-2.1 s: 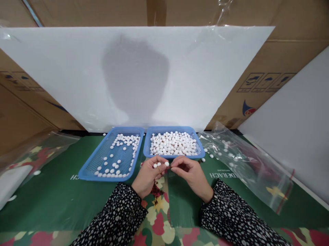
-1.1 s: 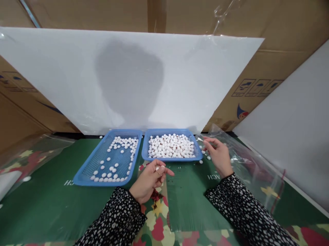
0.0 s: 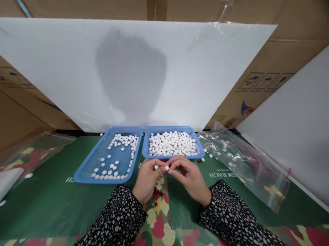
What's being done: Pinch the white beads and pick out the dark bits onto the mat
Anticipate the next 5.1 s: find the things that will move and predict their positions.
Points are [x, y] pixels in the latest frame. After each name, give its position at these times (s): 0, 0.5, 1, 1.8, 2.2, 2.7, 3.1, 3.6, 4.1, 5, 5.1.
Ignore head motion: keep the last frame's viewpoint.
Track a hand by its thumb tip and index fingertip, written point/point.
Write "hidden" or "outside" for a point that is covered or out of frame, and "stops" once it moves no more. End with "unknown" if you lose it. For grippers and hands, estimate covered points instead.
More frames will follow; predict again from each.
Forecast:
white bead: [167, 168] [169, 168] [170, 158] [165, 146] hidden hidden hidden hidden hidden hidden hidden
small handful of white beads: [156, 167] [157, 167] [152, 164] [150, 168] [159, 173] [159, 174] [158, 173] [160, 177] [154, 165] stops
left hand: [169, 166]/[166, 169] [169, 165]/[166, 168] [162, 160]/[163, 161] [162, 160]/[162, 163] [171, 167]/[170, 176] [170, 167]/[170, 175] [170, 166]/[170, 175] [162, 158]/[172, 166] [158, 157]/[159, 160] [162, 162]/[163, 157] [162, 162]/[163, 160]
right hand: [170, 170]/[171, 172] [169, 169]/[167, 162] [170, 160]/[172, 159] [164, 150]/[164, 148] [185, 128]/[183, 131] [184, 133]/[183, 134] [176, 132]/[175, 134] [176, 136]/[174, 136] [169, 174]/[164, 174] [168, 165]/[168, 165] [169, 167]/[169, 166]

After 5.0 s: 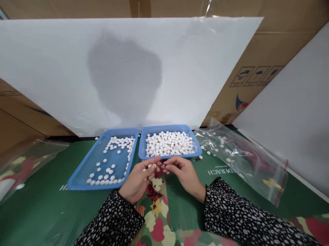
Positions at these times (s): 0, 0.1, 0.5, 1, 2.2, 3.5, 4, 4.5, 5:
white bead: hidden hidden [159, 168] [160, 171] hidden [175, 171] [175, 169] hidden hidden
white bead: hidden hidden hidden hidden [152, 170] [160, 174] [160, 173] [162, 171] [168, 171]
left hand: [158, 163]/[160, 158] [158, 163]/[160, 161] [160, 164]/[160, 167] [163, 167]/[161, 171] [154, 161]/[158, 167] [163, 170]/[159, 175] [162, 170]/[158, 174] [152, 160]/[154, 166] [152, 160]/[153, 160]
right hand: [165, 166]/[165, 166] [166, 167]/[165, 166] [163, 172]/[162, 174] [162, 172]/[165, 174] [165, 181]/[162, 185] [162, 174]/[165, 175] [162, 173]/[160, 167] [162, 172]/[165, 172] [158, 174]/[159, 177]

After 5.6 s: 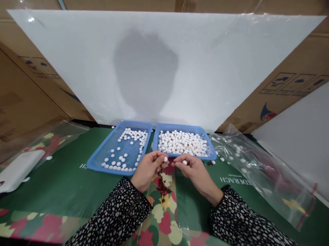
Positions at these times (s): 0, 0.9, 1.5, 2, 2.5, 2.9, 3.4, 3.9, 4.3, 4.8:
small handful of white beads: hidden [160, 162] [151, 153] hidden hidden hidden hidden hidden hidden hidden
white bead: hidden [185, 168] [183, 154] hidden hidden hidden hidden hidden hidden hidden
white bead: [185, 163] [182, 164] [179, 150] hidden hidden hidden hidden hidden hidden hidden
white bead: hidden hidden hidden hidden [160, 153] [159, 152] [160, 153] [169, 159] [170, 162] [171, 164]
left hand: [167, 155]/[167, 158] [172, 164]/[171, 164] [160, 150]/[157, 155] [158, 148]/[158, 150] [162, 152]/[163, 151] [162, 151]/[162, 151] [163, 152]/[163, 150] [171, 158]/[170, 158] [173, 161]/[172, 162] [173, 164]/[172, 164]
right hand: [175, 162]/[174, 164] [173, 166]/[175, 169] [171, 150]/[170, 151] [166, 166]/[160, 165] [166, 170]/[162, 170] [162, 172]/[156, 171] [168, 171]/[165, 172] [175, 163]/[174, 163] [174, 164]/[175, 166] [174, 164]/[175, 166]

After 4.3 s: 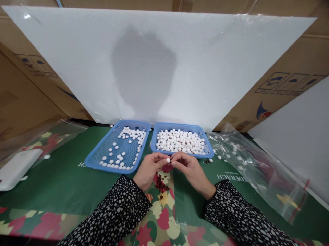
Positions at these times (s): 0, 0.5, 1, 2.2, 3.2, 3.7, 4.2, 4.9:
white bead: [168, 160] [169, 162] [169, 163] [171, 167] [185, 165] [184, 163] [184, 164] hidden
white bead: hidden hidden hidden [154, 157] [167, 158] [168, 161] [169, 163] [172, 134]
left hand: [171, 159]/[170, 160] [171, 162]/[170, 162] [171, 163]/[171, 164] [160, 156]/[161, 150] [170, 158]/[168, 158] [171, 160]/[171, 161] [169, 162]/[171, 162] [158, 158]/[161, 159]
right hand: [172, 162]/[173, 164] [172, 162]/[173, 164] [171, 165]/[172, 165] [170, 168]/[170, 169] [171, 163]/[172, 164] [172, 163]/[173, 165] [171, 164]/[174, 166] [175, 139]/[171, 137]

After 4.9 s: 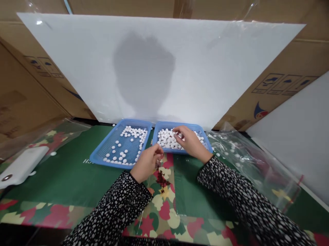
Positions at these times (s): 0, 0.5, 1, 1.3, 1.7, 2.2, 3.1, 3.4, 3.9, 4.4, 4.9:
small handful of white beads: hidden hidden hidden hidden [156, 143] [161, 153] [161, 157] [161, 158] [161, 158] [158, 161] [158, 163]
white bead: hidden hidden hidden hidden hidden [169, 154] [172, 159] [172, 160] [175, 157] [179, 171] [183, 172]
left hand: [160, 155]/[163, 156] [139, 143]/[140, 144] [132, 162]/[128, 153] [136, 158]/[133, 155] [156, 138]/[157, 139] [170, 151]/[170, 153] [174, 159]/[171, 160] [175, 160]/[171, 162] [168, 148]/[166, 152] [167, 149]/[165, 154] [169, 151]/[164, 154]
right hand: [175, 137]/[172, 135] [160, 168]/[154, 168] [164, 168]/[161, 172] [172, 167]/[169, 171] [177, 158]/[175, 158] [178, 158]/[177, 158] [175, 162]/[176, 163] [174, 161]/[176, 161] [175, 161]/[173, 158] [171, 179]/[171, 177] [174, 181]/[174, 177]

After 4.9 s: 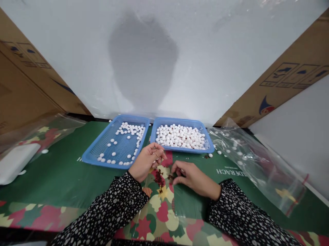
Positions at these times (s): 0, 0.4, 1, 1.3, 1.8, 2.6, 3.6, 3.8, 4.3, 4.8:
small handful of white beads: [155, 162] [156, 161] [160, 161] [160, 161] [159, 161] [162, 156] [169, 159] [170, 161] stops
white bead: [181, 171] [186, 166] [192, 159] [190, 161] hidden hidden hidden hidden hidden hidden
white bead: hidden hidden [172, 161] [171, 161] [169, 161] hidden [190, 162] stops
left hand: [167, 149]/[162, 152] [167, 149]/[164, 150] [175, 163]/[171, 161] [175, 163]/[168, 162] [174, 161]/[165, 162] [169, 155]/[168, 156] [173, 157]/[170, 159] [174, 159]/[170, 160] [174, 161]/[168, 163] [176, 162]/[169, 165]
right hand: [172, 180]/[172, 175] [172, 179]/[172, 179] [178, 157]/[176, 158] [176, 160]/[173, 159] [174, 162]/[170, 161] [170, 176]/[169, 176] [175, 161]/[176, 162] [174, 162]/[176, 164] [173, 163]/[176, 165] [173, 162]/[174, 161]

